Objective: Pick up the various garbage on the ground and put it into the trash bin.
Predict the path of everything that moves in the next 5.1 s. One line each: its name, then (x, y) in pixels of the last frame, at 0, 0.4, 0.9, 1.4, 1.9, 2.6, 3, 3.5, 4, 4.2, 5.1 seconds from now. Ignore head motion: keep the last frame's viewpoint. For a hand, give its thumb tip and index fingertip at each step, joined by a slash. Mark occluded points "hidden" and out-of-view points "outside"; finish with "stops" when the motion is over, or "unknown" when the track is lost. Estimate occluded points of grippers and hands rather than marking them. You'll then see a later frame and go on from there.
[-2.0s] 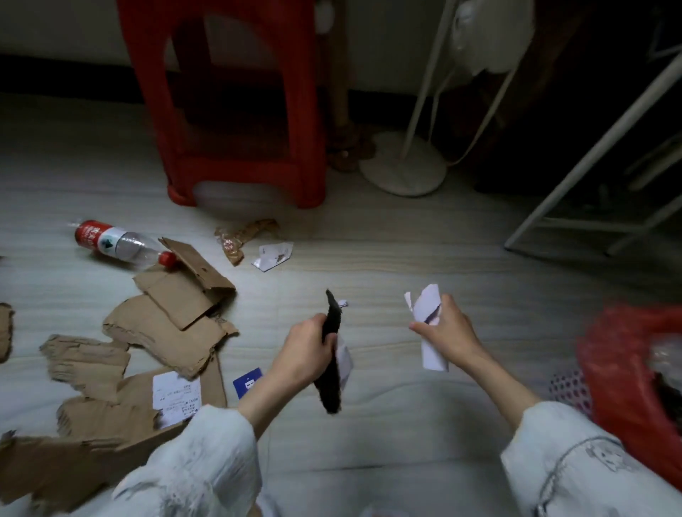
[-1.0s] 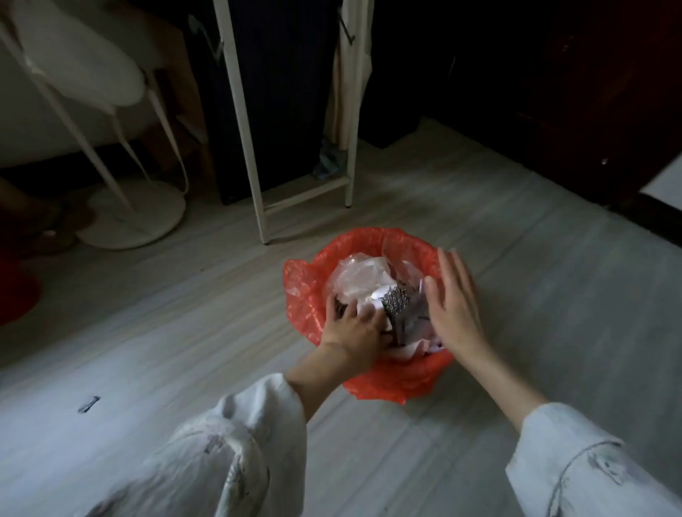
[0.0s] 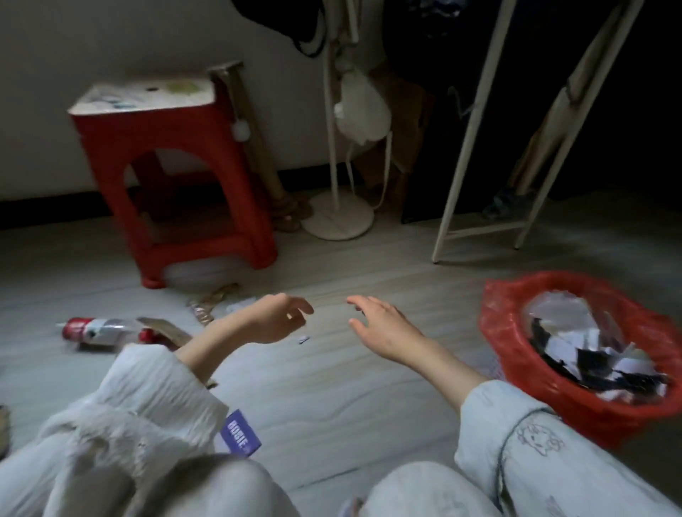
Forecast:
blue BOSIE card: (240, 434) (240, 434) (240, 446) (241, 441) (233, 347) (247, 359) (240, 357) (180, 374) (95, 398) (75, 438) (108, 373)
crumpled brown tape: (211, 302) (211, 302) (211, 302) (211, 302) (211, 302) (238, 351) (242, 354) (255, 377) (126, 394) (100, 418) (155, 362)
torn white label paper: (241, 305) (241, 305) (241, 305) (241, 305) (265, 320) (280, 342) (275, 353) (282, 365) (182, 388) (142, 448) (185, 352)
tiny paper scrap: (304, 339) (304, 339) (291, 343) (260, 338) hidden hidden hidden hidden hidden hidden hidden
left hand: (309, 320)/(318, 313) (221, 413)/(241, 397) (240, 418)/(250, 412) (236, 426)/(244, 403) (230, 353)/(227, 353) (240, 394)/(241, 376) (228, 375)/(231, 360) (239, 401)/(246, 388) (120, 399)/(118, 397) (100, 437)/(94, 434) (137, 377)/(134, 369)
right hand: (355, 315)/(350, 295) (295, 337)/(290, 330) (297, 345)/(292, 341) (261, 334)/(264, 334) (275, 338)/(277, 337) (297, 355)/(297, 354) (287, 353)/(292, 352) (299, 364)/(301, 361) (208, 394)/(213, 397) (165, 453)/(172, 452) (206, 362)/(210, 361)

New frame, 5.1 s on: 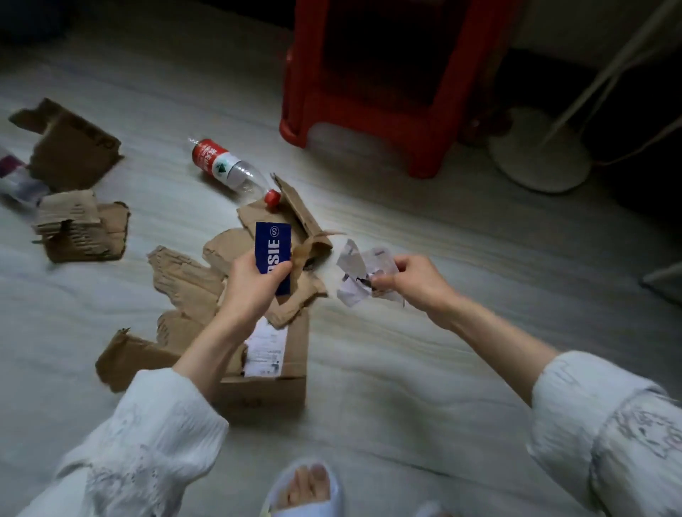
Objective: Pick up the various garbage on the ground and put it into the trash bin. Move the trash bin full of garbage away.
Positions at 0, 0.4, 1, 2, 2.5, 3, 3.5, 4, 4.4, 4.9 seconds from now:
blue BOSIE card: (273, 254) hidden hidden outside outside stops
crumpled brown tape: (309, 252) (652, 306) hidden outside stops
torn white label paper: (367, 273) outside hidden outside outside stops
left hand: (286, 260)/(285, 247) (585, 285)/(591, 234) outside outside outside outside outside unknown
right hand: (365, 284)/(366, 283) outside outside outside outside outside unknown

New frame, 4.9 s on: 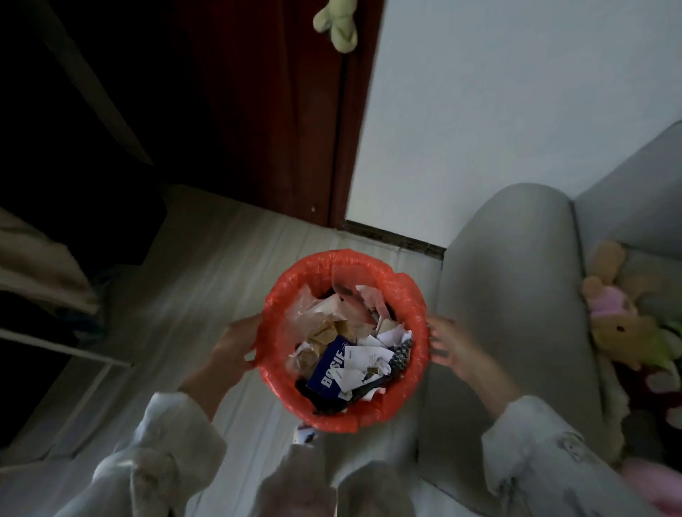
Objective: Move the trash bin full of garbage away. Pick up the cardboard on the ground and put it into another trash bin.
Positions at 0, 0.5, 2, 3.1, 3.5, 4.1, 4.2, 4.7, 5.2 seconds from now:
mesh trash basket with red liner: (342, 340) (384, 258) (389, 167) hidden hidden hidden hidden hidden hidden
left hand: (268, 320)/(267, 328) (333, 243)/(340, 245) (328, 159)/(325, 160) unknown
right hand: (416, 318)/(412, 326) (427, 242)/(429, 243) (371, 140)/(366, 144) unknown

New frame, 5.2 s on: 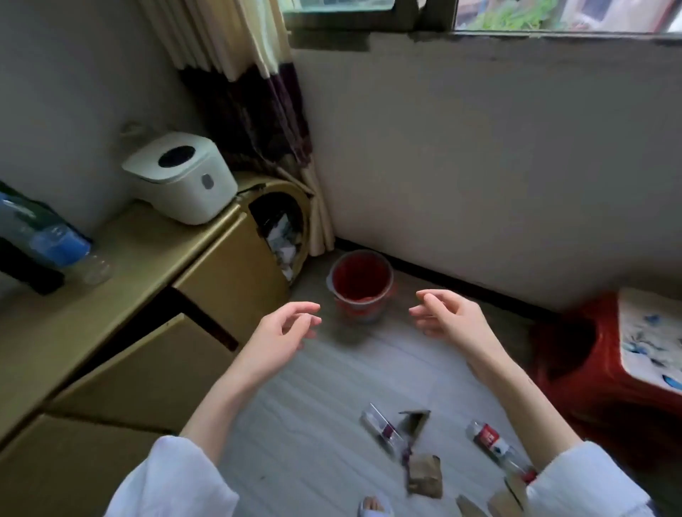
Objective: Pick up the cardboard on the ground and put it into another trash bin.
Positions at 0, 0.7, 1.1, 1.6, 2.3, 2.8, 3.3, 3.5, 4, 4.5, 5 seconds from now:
gray trash bin with red liner: (360, 285) (360, 285) (360, 285) (360, 285) (365, 286) (376, 290) (433, 329) (430, 336) (429, 335) (448, 346) (450, 342)
dark printed cardboard piece: (416, 424) (416, 424) (421, 426) (416, 394) (373, 297) (377, 320) (419, 358) (415, 366) (414, 365) (422, 373) hidden
crumpled corrugated cardboard piece: (424, 475) (424, 475) (427, 479) (435, 427) (402, 337) (411, 340) (441, 341) (420, 349) (412, 358) hidden hidden
left hand: (306, 316)/(323, 309) (400, 391)/(404, 387) (427, 430)/(425, 406) (410, 388)/(413, 383) (362, 301)/(365, 293) (364, 328)/(372, 323) (404, 360)/(414, 359) (402, 371)/(414, 370) (402, 375)/(414, 370) (413, 386)/(416, 387) (427, 380)/(436, 379)
right hand: (425, 298)/(413, 295) (433, 413)/(436, 412) (427, 467)/(432, 464) (432, 431)/(433, 431) (405, 340)/(404, 336) (415, 343)/(412, 341) (444, 343)/(445, 342) (430, 350)/(429, 349) (426, 374)/(425, 372) (438, 405)/(439, 401) (455, 400)/(459, 388)

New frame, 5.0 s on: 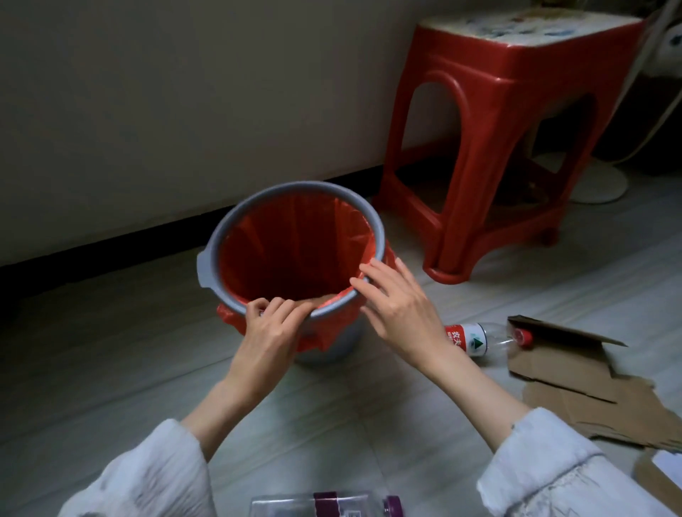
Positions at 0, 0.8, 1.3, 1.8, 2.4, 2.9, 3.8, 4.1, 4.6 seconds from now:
gray trash bin with red liner: (296, 267) (327, 261) (342, 268) stops
small flat torn cardboard piece: (548, 485) (548, 485) (548, 485) (548, 485) (548, 485) (543, 487) (468, 367) (400, 227) (354, 293)
large flat torn cardboard piece: (597, 410) (597, 410) (597, 410) (547, 419) (528, 420) (509, 417) (592, 360) (520, 235) (377, 183)
left hand: (301, 324)/(313, 304) (353, 311)/(362, 279) (372, 310)/(373, 272) (380, 315)/(385, 274) (477, 514)/(504, 509) (489, 515)/(473, 503) (448, 361)/(461, 346) (363, 238)/(374, 220) (320, 271)/(316, 244)
right hand: (370, 312)/(359, 284) (469, 345)/(469, 324) (511, 413)/(544, 400) (486, 437)/(516, 391) (537, 420)/(544, 402) (560, 430)/(598, 438) (636, 335)/(637, 339) (558, 238)/(556, 228) (409, 185)/(396, 168)

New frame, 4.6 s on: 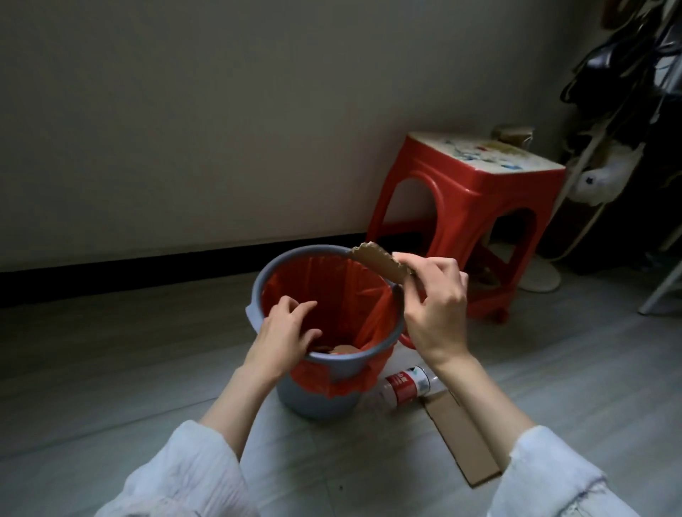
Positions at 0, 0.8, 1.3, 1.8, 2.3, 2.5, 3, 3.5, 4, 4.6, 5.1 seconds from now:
folded cardboard flap: (464, 435) (464, 435) (464, 435) (471, 433) (469, 448) (467, 445) (513, 380) (410, 256) (335, 257) (328, 281) hidden
small cardboard scrap with exposed ridges: (572, 478) (572, 478) (572, 478) (551, 482) (554, 494) (560, 496) (614, 422) (491, 289) (375, 217) (333, 244) (305, 328)
left hand: (314, 325)/(312, 301) (356, 377)/(366, 369) (459, 515)/(477, 489) (465, 494)/(465, 476) (493, 464)/(457, 464) (498, 474)/(482, 473) (497, 401)/(497, 395) (383, 283)/(390, 271) (306, 282)/(315, 268) (310, 322)/(305, 304) (318, 358)/(306, 349)
right hand: (405, 268)/(396, 253) (414, 341)/(401, 326) outside/(553, 516) (510, 515)/(516, 498) outside/(532, 509) outside/(534, 515) (578, 436)/(588, 436) (475, 296)/(476, 290) (382, 229)/(387, 232) (352, 259)/(351, 241) (336, 340)/(325, 341)

